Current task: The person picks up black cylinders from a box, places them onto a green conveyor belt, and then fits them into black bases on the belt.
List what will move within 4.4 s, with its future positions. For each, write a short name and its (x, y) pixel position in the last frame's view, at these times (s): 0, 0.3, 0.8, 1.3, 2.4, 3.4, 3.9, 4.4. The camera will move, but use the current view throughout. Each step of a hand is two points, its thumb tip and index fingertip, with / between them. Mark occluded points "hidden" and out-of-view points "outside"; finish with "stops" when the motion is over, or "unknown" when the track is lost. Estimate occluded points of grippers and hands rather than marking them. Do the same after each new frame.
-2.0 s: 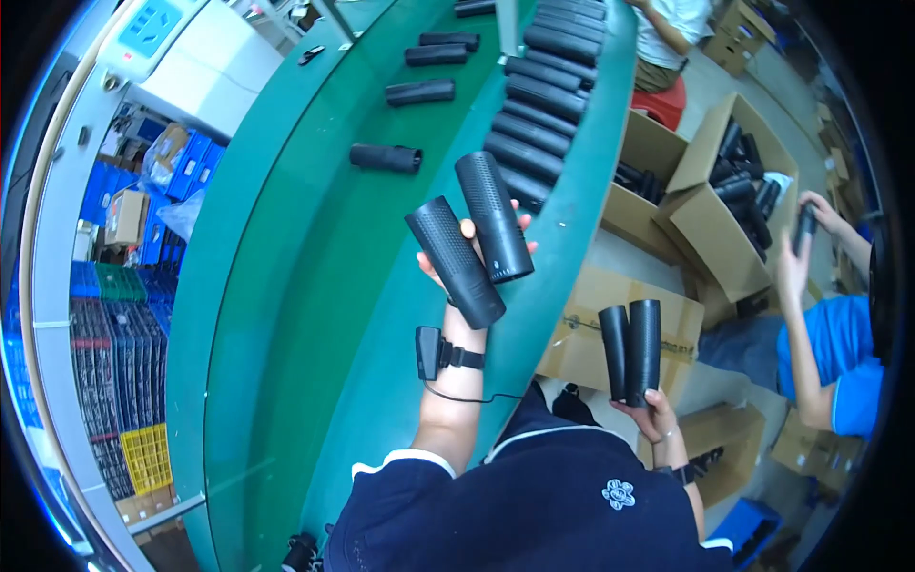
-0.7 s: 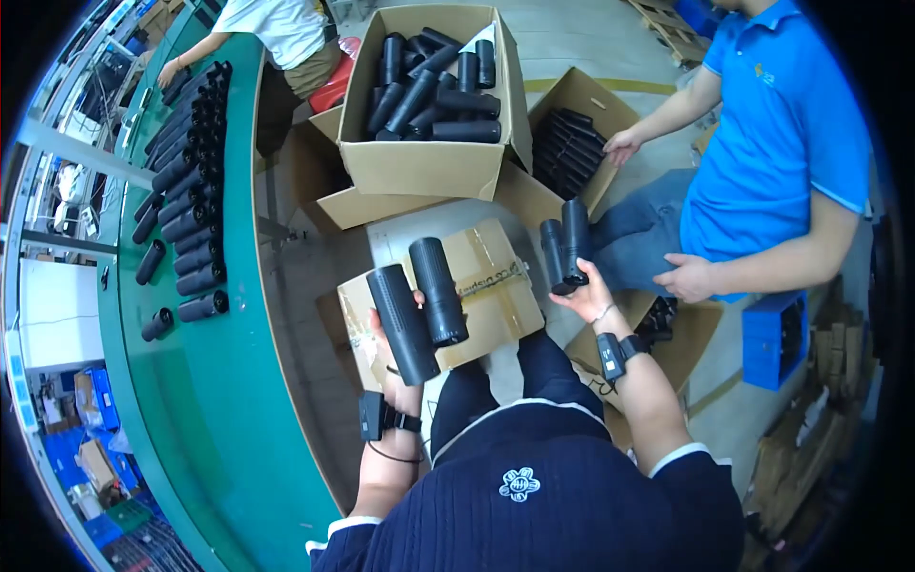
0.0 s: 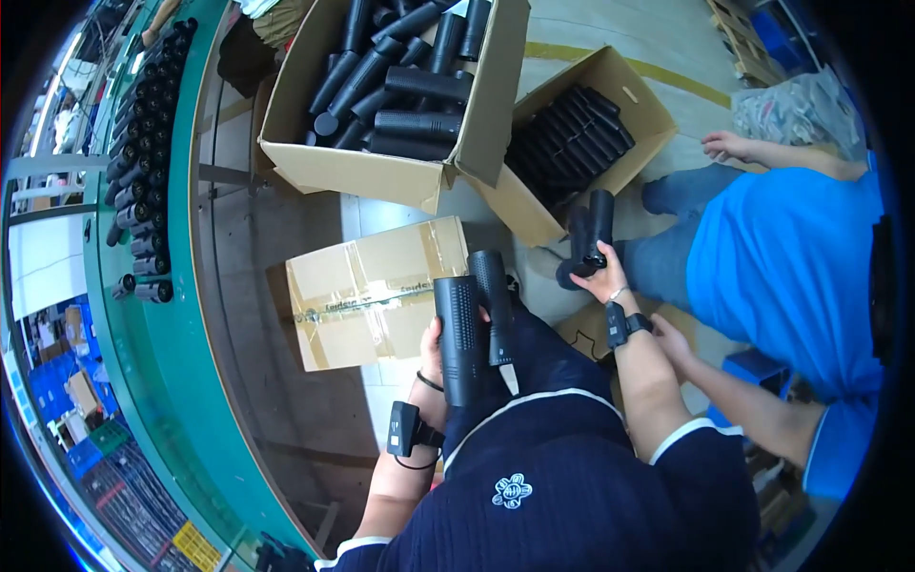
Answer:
black perforated cylinder: (459, 340) (504, 319) (577, 205) (545, 148) (542, 132) (525, 140) (535, 118) hidden
black perforated cylinder: (493, 306) (524, 293) (581, 208) (552, 160) hidden hidden hidden hidden
black perforated cylinder: (599, 227) (632, 214) (589, 156) (554, 130) hidden hidden hidden hidden
black perforated cylinder: (579, 240) (613, 228) (586, 161) (568, 123) hidden hidden hidden hidden
left hand: (428, 315)/(476, 303) (470, 295)/(509, 291) (541, 204)/(566, 209) (529, 145)/(542, 154) (534, 131)/(527, 128) (525, 148)/(509, 145) (570, 169)/(587, 175) (580, 351)/(569, 352)
right hand: (602, 242)/(585, 245) (636, 235)/(623, 236) (596, 172)/(592, 168) (568, 151)/(569, 132) (562, 198)/(555, 189) (553, 138)/(545, 123) (578, 166)/(571, 165) (614, 240)/(606, 234)

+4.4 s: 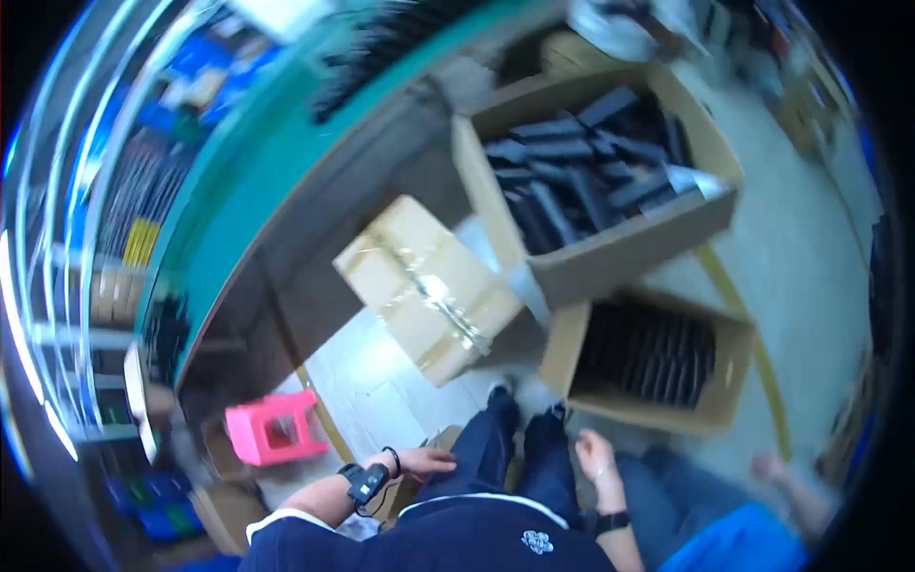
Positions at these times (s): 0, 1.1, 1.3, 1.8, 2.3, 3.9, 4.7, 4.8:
black perforated cylinder: hidden (314, 114) (314, 114) (314, 114) (314, 114) (250, 157) (255, 164) (259, 166)
black perforated cylinder: hidden (330, 101) (330, 101) (330, 101) (330, 101) (259, 142) (263, 154) (264, 157)
left hand: (456, 464)/(455, 457) (239, 352)/(247, 350) (229, 301)/(237, 299) (242, 208)/(249, 209) (313, 127)/(322, 134) (249, 156)/(271, 148) (254, 161)/(275, 153) (259, 161)/(277, 157)
right hand: (578, 444)/(580, 433) (332, 353)/(337, 338) (322, 301)/(329, 288) (316, 157)/(324, 152) (350, 116)/(360, 102) (274, 176)/(287, 155) (284, 189)/(291, 166) (284, 190)/(292, 167)

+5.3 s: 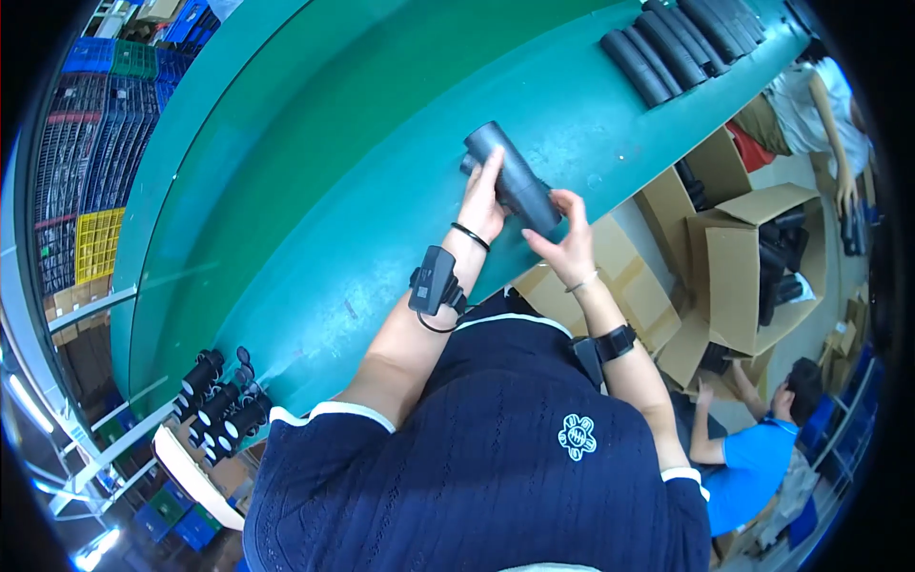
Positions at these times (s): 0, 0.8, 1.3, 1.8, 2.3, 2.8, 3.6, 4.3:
black perforated cylinder: (513, 179) (509, 178) (511, 174) (522, 175) (510, 182) (500, 176) (465, 192) (476, 198)
black perforated cylinder: (473, 166) (491, 185) (503, 197) (518, 205) (521, 160) (521, 151) (504, 178) (521, 188)
black perforated cylinder: (635, 69) (635, 69) (635, 69) (635, 69) (635, 69) (635, 69) (603, 93) (608, 149)
left hand: (495, 149)/(503, 154) (487, 151)/(501, 154) (478, 152)/(499, 154) (500, 154)/(514, 159) (479, 168)/(512, 158) (463, 165)/(501, 152) (432, 172)/(470, 173) (441, 168)/(481, 175)
right hand: (529, 232)/(553, 192) (537, 235)/(555, 190) (542, 227)/(558, 184) (586, 196)/(547, 203) (560, 221)/(552, 196) (538, 235)/(541, 193) (612, 136)/(644, 115) (613, 199)/(588, 191)

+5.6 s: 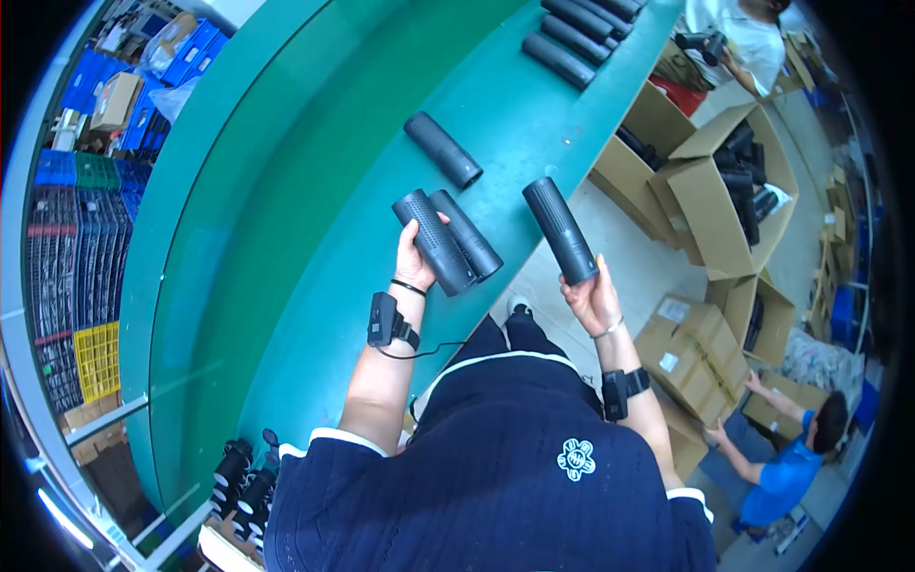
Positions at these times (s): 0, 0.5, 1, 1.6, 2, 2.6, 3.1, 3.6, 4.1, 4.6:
black perforated cylinder: (433, 243) (414, 245) (410, 248) (405, 250) (407, 252) (406, 242) (406, 229) (407, 236) (413, 232) (404, 233)
black perforated cylinder: (466, 235) (443, 231) (437, 231) (431, 231) (434, 233) (438, 223) (439, 220) (439, 226) (441, 230) (433, 229)
black perforated cylinder: (443, 150) (443, 150) (443, 150) (422, 175) (444, 161) (463, 149) (501, 164) (492, 165) (548, 161) (569, 145)
black perforated cylinder: (560, 230) (535, 174) (473, 151) (451, 185) stops
left hand: (409, 219)/(439, 218) (387, 227)/(414, 221) (384, 234)/(410, 224) (377, 236)/(401, 225) (379, 238)/(403, 227) (377, 225)/(407, 216) (384, 205)/(411, 202) (388, 213)/(415, 207) (400, 210)/(416, 208) (388, 209)/(408, 207)
right hand: (601, 255)/(569, 258) (552, 202)/(564, 182) (480, 207)/(479, 180) (468, 219)/(475, 183) (493, 214)/(507, 179) (508, 200)/(523, 166) (517, 193)/(538, 162) (481, 196)/(490, 159) (576, 171)/(544, 168) (579, 168)/(568, 153)

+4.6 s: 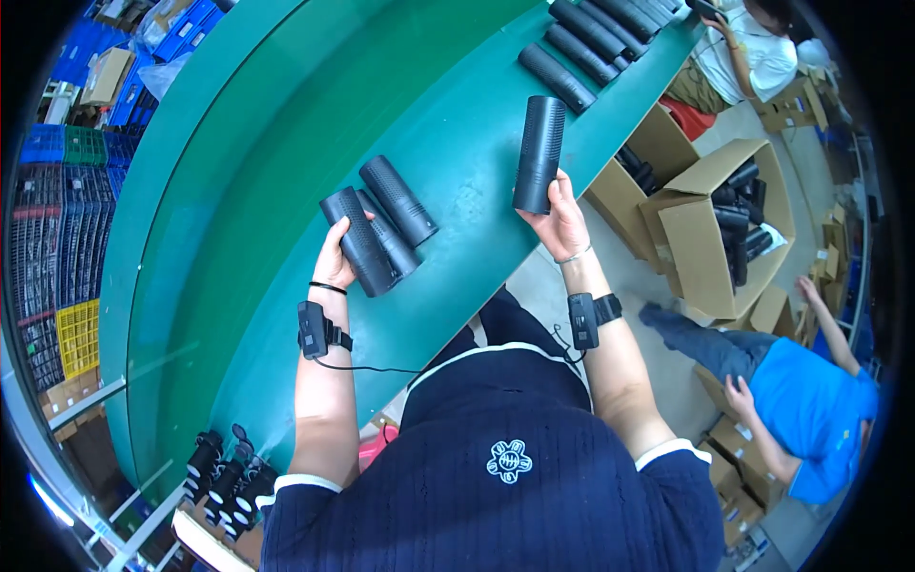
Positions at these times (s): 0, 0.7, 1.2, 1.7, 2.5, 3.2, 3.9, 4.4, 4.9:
black perforated cylinder: (359, 242) (349, 239) (347, 234) (361, 229) (548, 313) (710, 415) (756, 453) (788, 411) (809, 360)
black perforated cylinder: (390, 239) (382, 238) (379, 232) (393, 227) (573, 333) (705, 433) (750, 465) (784, 421) (807, 368)
black perforated cylinder: (539, 154) (516, 154) (514, 154) (555, 86) (555, 86) (555, 86) hidden hidden hidden
black perforated cylinder: (399, 200) (399, 200) (399, 200) (399, 200) (640, 362) (719, 457) (750, 479) (799, 433) (819, 375)
left hand: (343, 215)/(367, 214) (334, 213)/(355, 212) (332, 209)/(353, 208) (337, 203)/(356, 202) (555, 273)/(571, 291) (731, 401)/(714, 411) (767, 450)/(754, 457) (797, 410)/(786, 415) (815, 356)/(807, 363)
right hand: (556, 183)/(546, 166) (537, 201)/(558, 171) (536, 201)/(555, 174) (504, 144)/(521, 126) (588, 374)/(590, 341) (681, 458)/(683, 442) (724, 482)/(727, 472) (781, 436)/(780, 420) (806, 382)/(801, 367)

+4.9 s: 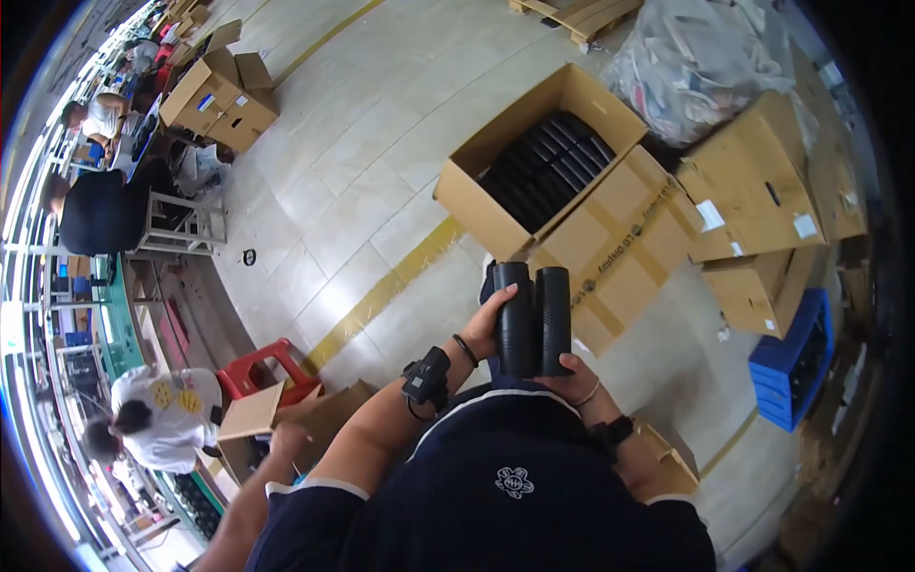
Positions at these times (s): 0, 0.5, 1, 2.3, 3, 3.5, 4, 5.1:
black perforated cylinder: (515, 319) (498, 171) (498, 185) hidden hidden hidden hidden hidden
black perforated cylinder: (553, 320) (530, 169) (514, 168) hidden hidden hidden hidden hidden
left hand: (511, 282)/(534, 295) (500, 144)/(520, 165) (502, 169)/(504, 183) (490, 180)/(488, 186) (490, 185)/(490, 188) (484, 160)/(485, 154) (469, 157)/(464, 148) (471, 157)/(466, 152)
right hand: (565, 354)/(530, 340) (552, 208)/(529, 215) (519, 197)/(529, 185) (490, 201)/(494, 190) (489, 201)/(493, 184) (497, 206)/(504, 188) (493, 205)/(496, 189) (492, 201)/(495, 188)

